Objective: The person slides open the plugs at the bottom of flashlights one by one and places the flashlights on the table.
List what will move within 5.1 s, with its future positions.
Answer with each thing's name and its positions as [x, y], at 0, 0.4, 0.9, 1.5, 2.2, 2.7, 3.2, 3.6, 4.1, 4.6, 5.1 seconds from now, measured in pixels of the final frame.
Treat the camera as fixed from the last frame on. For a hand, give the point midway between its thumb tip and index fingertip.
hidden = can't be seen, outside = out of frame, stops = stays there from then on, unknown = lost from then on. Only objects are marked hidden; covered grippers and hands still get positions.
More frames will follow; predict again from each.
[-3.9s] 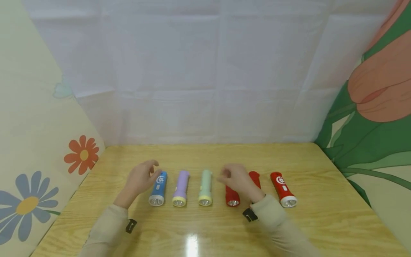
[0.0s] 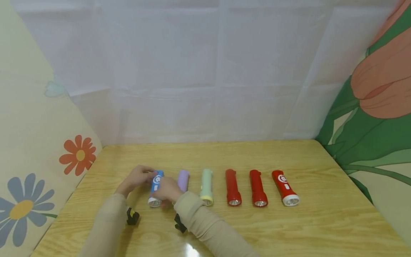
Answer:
right hand: [155, 195] [153, 192] [153, 192] [155, 192] [157, 188] [158, 186] [159, 187] [159, 187] [159, 189] [164, 180] [157, 171]

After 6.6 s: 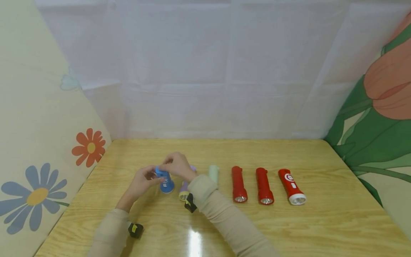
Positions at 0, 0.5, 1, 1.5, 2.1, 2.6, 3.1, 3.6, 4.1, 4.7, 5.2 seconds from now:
right hand: [160, 169] [160, 169] [160, 169] [161, 169] [163, 169] [163, 168] [163, 167] [174, 163] [174, 175] [170, 179] [167, 179]

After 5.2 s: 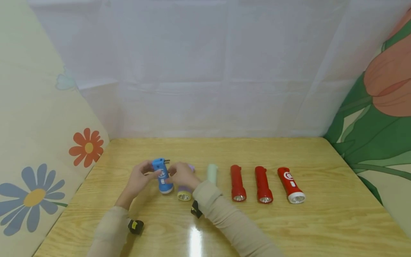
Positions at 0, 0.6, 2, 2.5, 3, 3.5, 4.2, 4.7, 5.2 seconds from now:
right hand: [166, 178] [164, 180] [156, 188] [159, 194] [160, 192] [161, 192] [164, 189] [169, 183] [174, 184]

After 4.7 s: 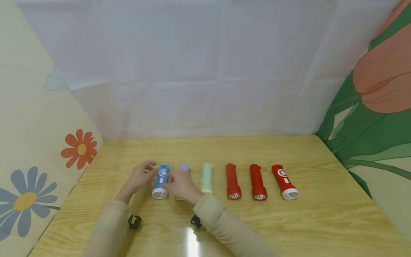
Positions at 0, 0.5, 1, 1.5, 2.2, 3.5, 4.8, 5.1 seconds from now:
left hand: [157, 168] [159, 167] [165, 168] [173, 165] [181, 164] [184, 167] [181, 164] [180, 163]
right hand: [164, 183] [169, 184] [180, 183] [184, 186] [183, 193] stops

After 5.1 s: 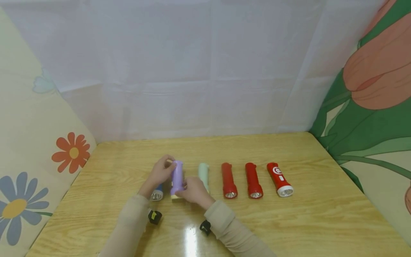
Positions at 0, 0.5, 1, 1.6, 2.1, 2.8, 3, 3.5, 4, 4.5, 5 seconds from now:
right hand: [179, 194] [179, 191] [178, 189] [179, 190] [180, 181] [179, 179] [179, 179] [179, 180] [179, 181] [179, 182] [179, 186]

